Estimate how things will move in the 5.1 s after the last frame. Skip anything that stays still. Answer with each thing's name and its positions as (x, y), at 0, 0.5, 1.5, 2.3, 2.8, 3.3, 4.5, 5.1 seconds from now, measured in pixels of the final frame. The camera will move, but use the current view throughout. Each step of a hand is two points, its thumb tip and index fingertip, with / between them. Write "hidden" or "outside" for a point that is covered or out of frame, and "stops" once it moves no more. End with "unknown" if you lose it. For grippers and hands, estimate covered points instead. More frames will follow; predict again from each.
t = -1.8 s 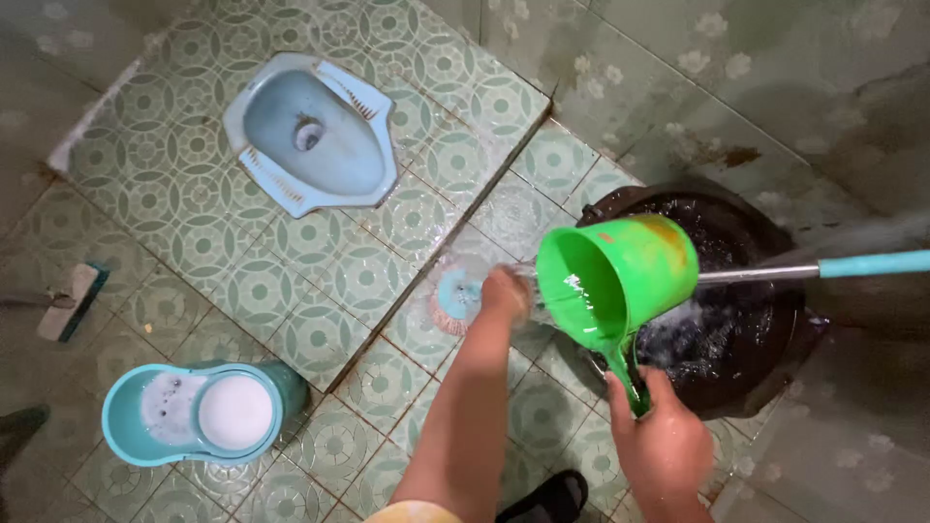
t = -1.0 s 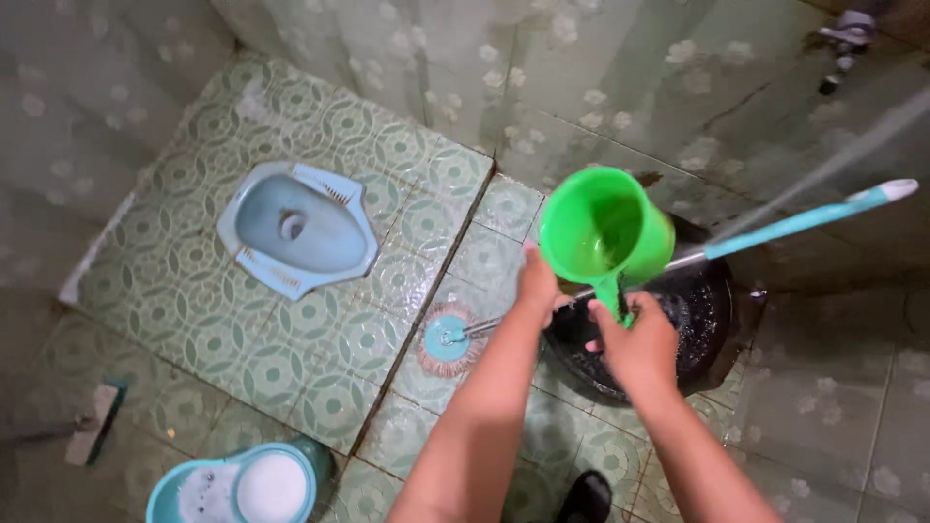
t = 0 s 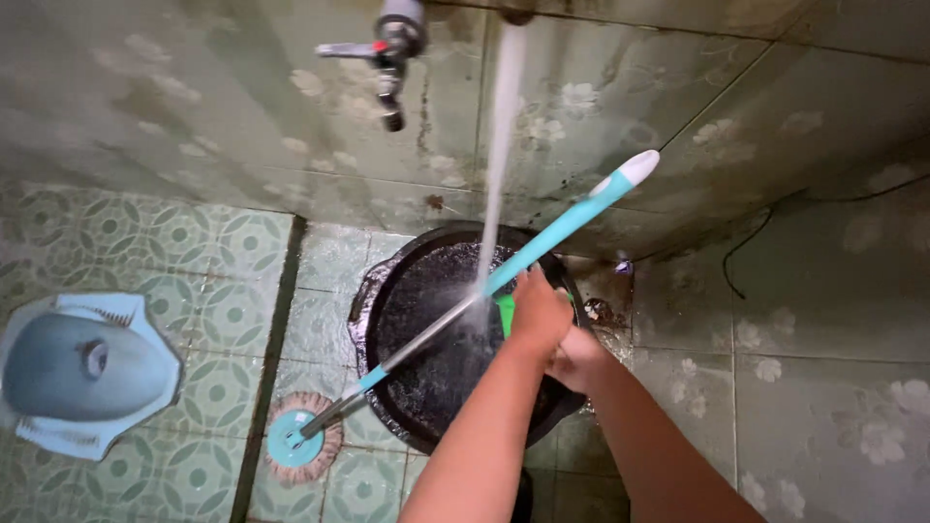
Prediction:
spin mop with turquoise and white handle: (480, 296) (490, 301) outside outside hidden hidden hidden hidden
left hand: (562, 292)/(532, 265) (581, 249)/(571, 245) (388, 419)/(415, 418) outside/(358, 522) outside outside unknown
right hand: (539, 315)/(526, 319) (573, 255)/(565, 249) (393, 452)/(414, 453) outside unknown

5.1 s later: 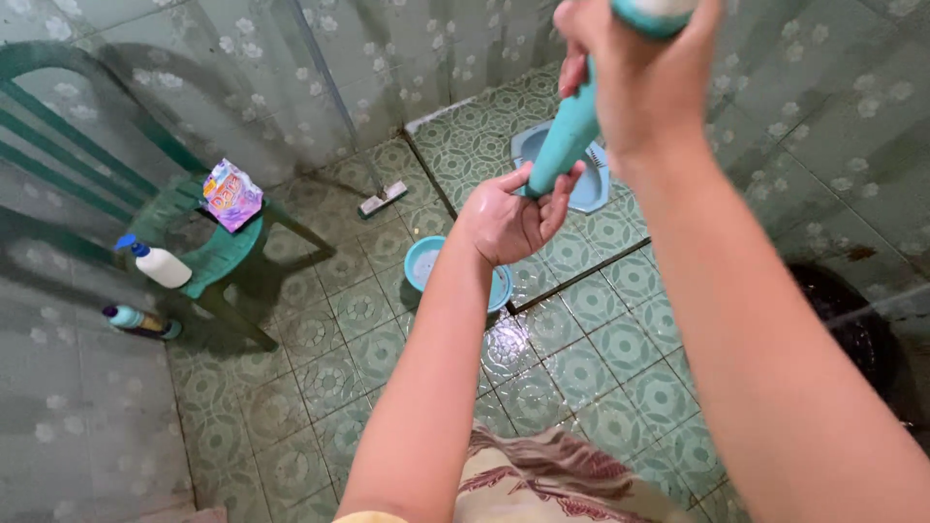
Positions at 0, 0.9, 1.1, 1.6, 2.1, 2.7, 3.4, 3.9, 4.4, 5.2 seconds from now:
spin mop with turquoise and white handle: (539, 185) (515, 201) (506, 201) (557, 162) (595, 149) (532, 176) (513, 211) (489, 196) (510, 171) (516, 225)
left hand: (533, 161)/(572, 167) (508, 181)/(519, 187) (501, 175)/(511, 179) (564, 131)/(586, 125) (596, 131)/(627, 123) (520, 153)/(547, 139) (500, 184)/(508, 178) (481, 179)/(488, 171) (501, 162)/(531, 168) (508, 221)/(502, 229)
right hand: (564, 8)/(583, 28) (507, 95)/(526, 104) (486, 100)/(497, 68) outside/(646, 21) outside/(706, 17) (544, 48)/(604, 20) (498, 91)/(532, 50) (457, 51)/(480, 88) outside (676, 16)/(631, 81)

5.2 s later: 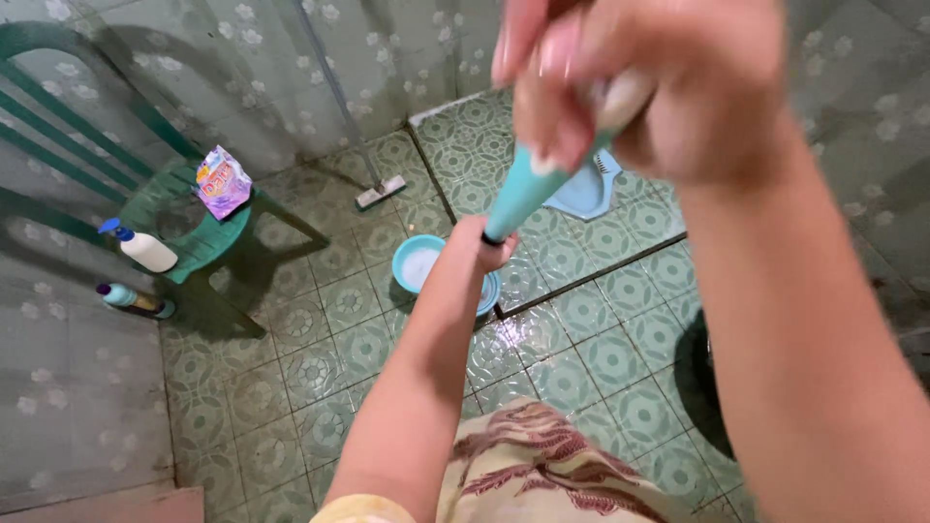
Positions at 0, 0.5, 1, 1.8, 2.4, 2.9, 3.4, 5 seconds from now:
spin mop with turquoise and white handle: (496, 232) (494, 266) (503, 249) (493, 243) (482, 245) (483, 226) (475, 222) (478, 213)
left hand: (500, 223)/(494, 230) (487, 240)/(488, 240) (494, 227)/(496, 232) (491, 217)/(492, 220) (483, 230)/(489, 230) (486, 218)/(493, 216) (491, 221)/(494, 220) (485, 214)/(489, 211)
right hand: (595, 45)/(565, 108) (490, 176)/(474, 171) (539, 66)/(533, 96) (516, 64)/(506, 109) (460, 98)/(475, 131) (541, 8)/(526, 60) (468, 19)/(457, 57) (479, 16)/(458, 38)

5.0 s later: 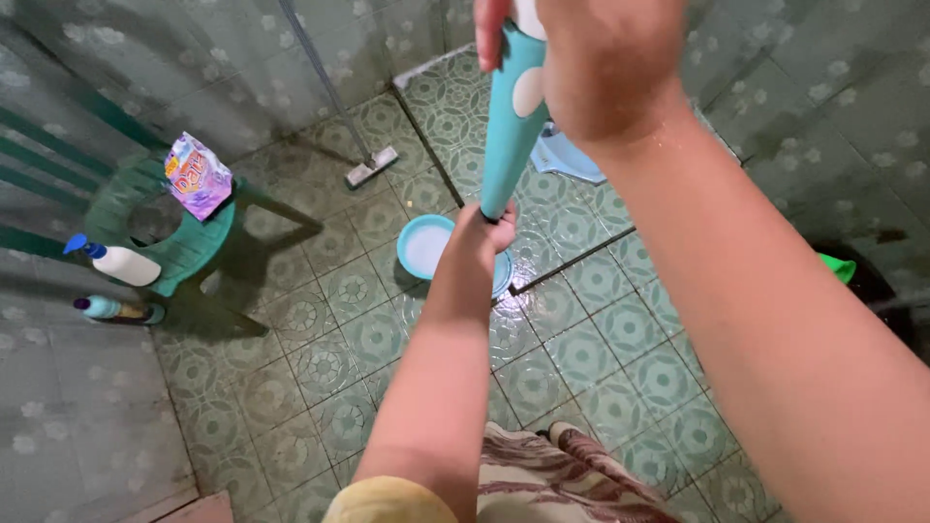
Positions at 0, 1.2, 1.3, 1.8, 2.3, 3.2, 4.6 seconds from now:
spin mop with turquoise and white handle: (493, 212) (536, 209) (557, 103) (541, 118) (510, 189) (470, 160) (486, 237)
left hand: (489, 200)/(493, 196) (623, 87)/(590, 31) (626, 91)/(597, 39) (597, 91)/(535, 69) (545, 174)/(514, 160) (518, 161)/(494, 120) (521, 232)/(512, 224)

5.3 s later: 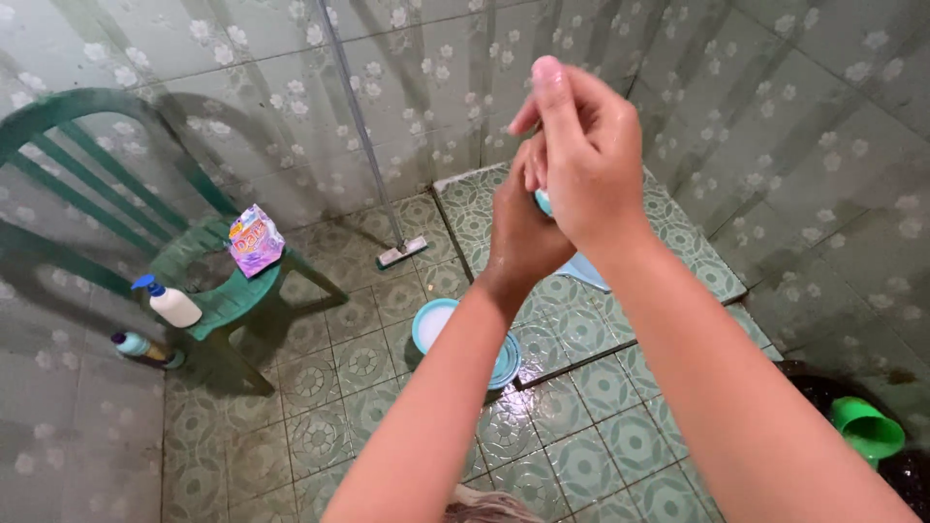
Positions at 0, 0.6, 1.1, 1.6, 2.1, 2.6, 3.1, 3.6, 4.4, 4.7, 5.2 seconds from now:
spin mop with turquoise and white handle: (543, 203) (520, 289) (485, 289) (492, 296) (460, 198) (475, 211) (486, 220) (496, 221) (572, 257) (527, 294) (497, 324)
left hand: (595, 202)/(562, 167) (556, 255)/(541, 243) (520, 278)/(513, 274) (524, 307)/(521, 294) (524, 199)/(494, 164) (530, 205)/(502, 183) (543, 211)/(509, 205) (543, 208)/(510, 199) (605, 250)/(589, 231) (563, 281)/(553, 250) (519, 330)/(509, 292)
right hand: (550, 80)/(527, 137) (519, 206)/(519, 243) (470, 230)/(477, 257) (484, 243)/(487, 273) (437, 70)/(425, 121) (487, 92)/(464, 133) (497, 105)/(481, 164) (492, 110)/(484, 154) (601, 158)/(582, 177) (543, 215)/(533, 232) (494, 280)/(489, 294)

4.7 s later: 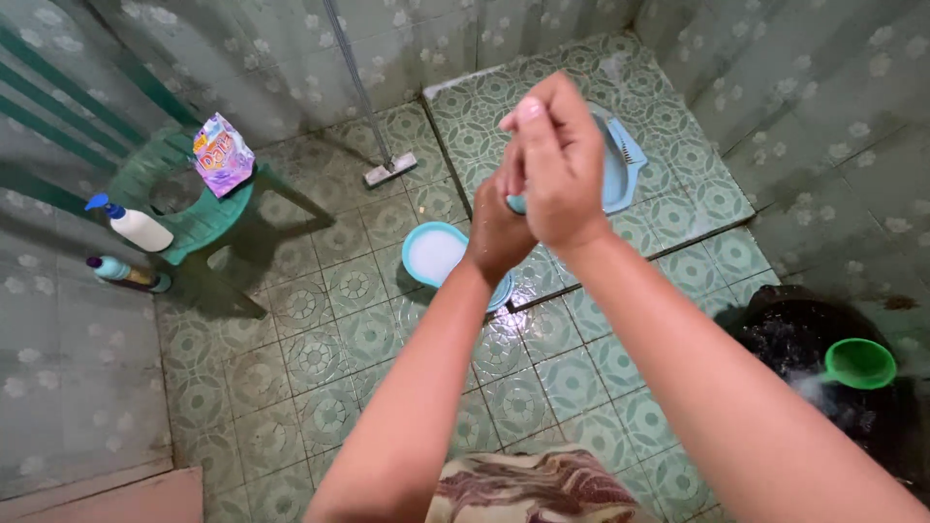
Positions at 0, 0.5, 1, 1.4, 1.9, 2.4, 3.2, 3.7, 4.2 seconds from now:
spin mop with turquoise and white handle: (517, 202) (488, 243) (501, 177) (494, 153) (508, 194) (501, 213) (576, 104) (544, 171) (505, 216)
left hand: (558, 191)/(549, 157) (511, 252)/(502, 212) (547, 184)/(536, 157) (561, 138)/(536, 98) (548, 179)/(527, 165) (532, 214)/(526, 195) (639, 112)/(579, 32) (596, 166)/(555, 144) (538, 213)/(527, 195)
right hand: (538, 102)/(525, 126) (484, 192)/(479, 208) (491, 73)/(482, 113) outside/(478, 57) (517, 95)/(507, 133) (500, 155)/(500, 186) outside/(591, 44) (584, 41)/(558, 73) (513, 148)/(509, 176)

